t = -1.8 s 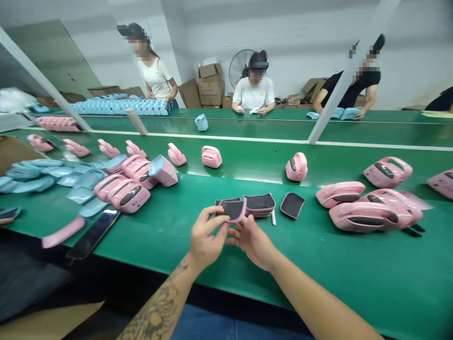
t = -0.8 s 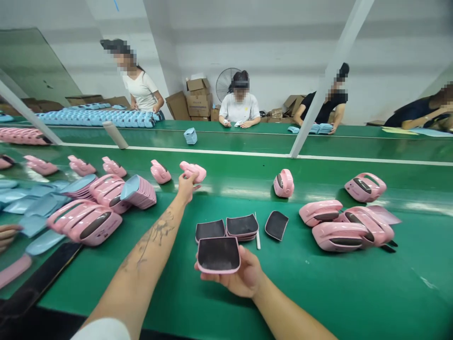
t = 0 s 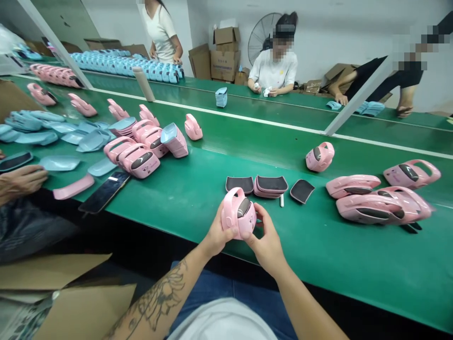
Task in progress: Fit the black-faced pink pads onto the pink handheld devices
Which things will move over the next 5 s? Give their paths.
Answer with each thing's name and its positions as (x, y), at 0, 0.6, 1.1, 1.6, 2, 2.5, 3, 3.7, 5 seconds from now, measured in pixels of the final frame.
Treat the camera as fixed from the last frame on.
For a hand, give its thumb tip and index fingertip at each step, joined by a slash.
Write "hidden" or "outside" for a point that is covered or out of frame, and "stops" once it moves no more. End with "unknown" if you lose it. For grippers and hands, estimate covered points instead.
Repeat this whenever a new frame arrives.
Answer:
pink handheld device with handle: (238, 213) (239, 214) (247, 217) (251, 215) (253, 220) (249, 218) (239, 215) (238, 218) (246, 225)
black-faced pink pad: (248, 222) (249, 222) (258, 226) (262, 223) (261, 228) (253, 226) (242, 220) (241, 222) hidden
left hand: (240, 230)/(237, 192) (247, 236)/(240, 195) (258, 241)/(249, 199) (260, 235)/(250, 200) (259, 236)/(255, 203) (247, 217)/(255, 207) (227, 211)/(243, 206) (227, 214)/(242, 206) unknown
right hand: (241, 229)/(253, 205) (242, 236)/(253, 207) (249, 244)/(263, 211) (251, 242)/(265, 208) (254, 247)/(263, 210) (252, 237)/(255, 212) (259, 219)/(255, 226) (253, 221)/(242, 223) (249, 246)/(261, 214)

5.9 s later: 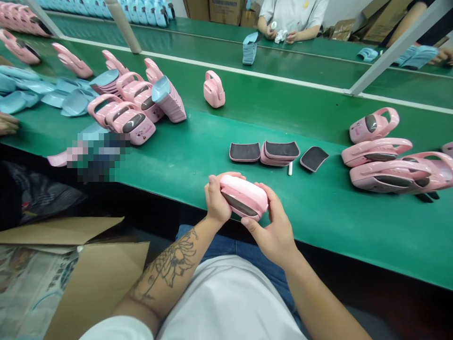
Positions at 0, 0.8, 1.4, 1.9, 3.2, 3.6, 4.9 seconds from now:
pink handheld device with handle: (243, 196) (267, 193) (307, 105) (328, 109) stops
pink handheld device with handle: (214, 90) (214, 90) (214, 90) (214, 90) (214, 90) (220, 83) (245, 180)
black-faced pink pad: (244, 151) (244, 151) (244, 151) (243, 152) (276, 147) (292, 136) (256, 189)
left hand: (210, 175)/(240, 178) (241, 168)/(258, 168) (230, 148)/(230, 148) (231, 143)/(235, 146) (231, 111)/(216, 98) (230, 76)/(224, 81) (250, 197)/(244, 156)
right hand: (242, 217)/(258, 185) (267, 204)/(274, 183) (300, 111)/(310, 115) (305, 118)/(314, 107) (291, 149)/(249, 145) (297, 148)/(261, 136) (249, 198)/(264, 173)

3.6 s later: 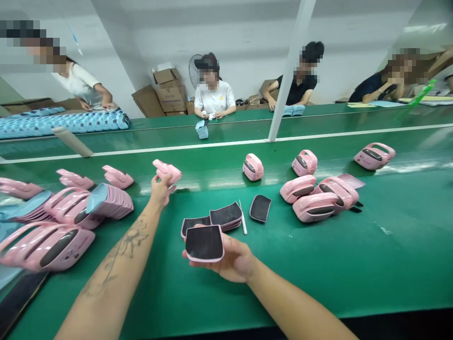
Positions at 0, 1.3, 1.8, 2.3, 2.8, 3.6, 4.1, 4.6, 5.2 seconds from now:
pink handheld device with handle: (167, 172) (204, 269) (204, 270) (204, 268) (205, 271) (204, 272) (207, 272) (210, 276) (215, 275)
black-faced pink pad: (205, 244) (207, 291) (206, 291) (206, 290) (206, 293) (190, 305) (194, 304) (200, 304) (205, 305)
left hand: (168, 173)/(168, 173) (197, 313)/(190, 249) (201, 316)/(195, 251) (206, 317)/(195, 253) (209, 318)/(195, 255) (189, 290)/(200, 256) (195, 278)/(208, 259) (198, 277)/(210, 267) (203, 280)/(213, 266)
right hand: (222, 240)/(196, 229) (205, 304)/(220, 252) (201, 314)/(219, 254) (204, 311)/(217, 255) (204, 311)/(216, 257) (200, 308)/(196, 280) (206, 312)/(199, 276) (211, 313)/(207, 279) (212, 316)/(213, 280)

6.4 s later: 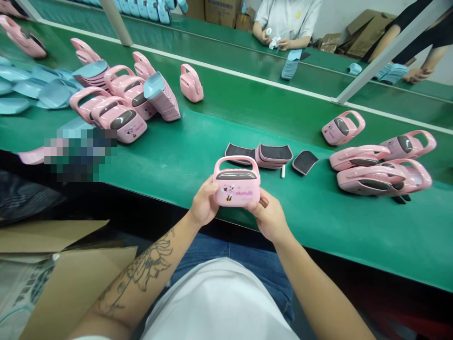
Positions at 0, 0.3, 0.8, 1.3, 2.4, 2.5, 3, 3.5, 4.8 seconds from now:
pink handheld device with handle: (237, 183) (238, 198) (237, 201) (238, 203) (269, 213) (268, 213) (284, 159) (308, 120) (332, 117)
left hand: (220, 181)/(232, 172) (238, 210)/(237, 173) (244, 217)/(242, 185) (242, 218)/(240, 184) (259, 228)/(266, 191) (259, 227)/(264, 192) (253, 175)/(250, 146) (225, 153)/(225, 150) (220, 141)/(219, 143)
right hand: (248, 201)/(241, 187) (243, 216)/(252, 183) (242, 215)/(249, 185) (243, 213)/(248, 187) (266, 224)/(274, 201) (266, 223)/(274, 201) (281, 172)/(289, 147) (298, 121)/(309, 125) (249, 162)/(242, 162)

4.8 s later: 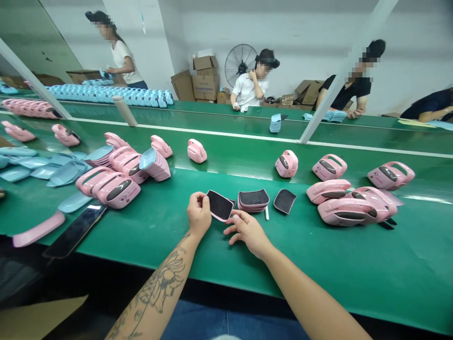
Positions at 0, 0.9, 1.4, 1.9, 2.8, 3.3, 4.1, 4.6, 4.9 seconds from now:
pink handheld device with handle: (197, 151) (197, 151) (199, 146) (212, 221) (223, 236) (225, 238) (225, 239) (226, 237) (231, 242)
black-faced pink pad: (219, 206) (231, 214) (235, 211) (248, 216) (234, 245) (235, 247) (235, 248) (235, 247) (236, 253)
left hand: (206, 197)/(206, 197) (207, 164)/(192, 156) (201, 143)/(199, 145) (206, 227)/(208, 208) (227, 263)/(223, 217) (230, 261)/(224, 219) (232, 265)/(225, 218) (232, 254)/(223, 221) (233, 241)/(235, 223)
right hand: (231, 215)/(228, 213) (247, 207)/(222, 212) (249, 209)/(224, 207) (256, 218)/(242, 204) (225, 261)/(239, 223) (224, 263)/(240, 224) (226, 262)/(239, 221) (229, 261)/(240, 222) (236, 267)/(236, 229)

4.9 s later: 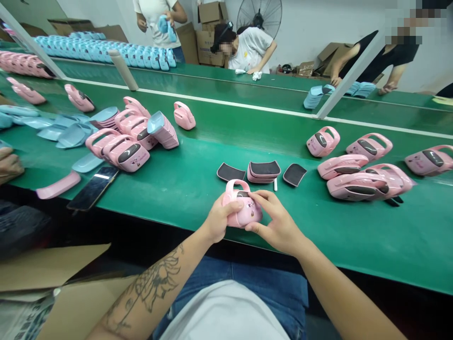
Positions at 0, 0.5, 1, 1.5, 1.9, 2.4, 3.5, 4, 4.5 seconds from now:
pink handheld device with handle: (241, 204) (239, 201) (234, 203) (232, 201) (233, 203) (231, 206) (246, 216) (302, 135) (283, 133)
black-faced pink pad: (246, 212) (242, 208) (237, 207) (233, 203) (233, 206) hidden hidden hidden hidden
left hand: (244, 202)/(245, 189) (235, 195)/(240, 192) (226, 194)/(239, 193) (218, 190)/(236, 188) (218, 195)/(235, 192) (209, 186)/(227, 192) (220, 201)/(238, 195) (218, 166)/(216, 166) (215, 169)/(218, 170)
right hand: (245, 225)/(246, 193) (239, 219)/(242, 193) (246, 220)/(243, 192) (250, 205)/(248, 208) (248, 204)/(232, 210) (233, 230)/(241, 200) (247, 232)/(253, 203) (309, 134)/(303, 148) (284, 131)/(290, 131)

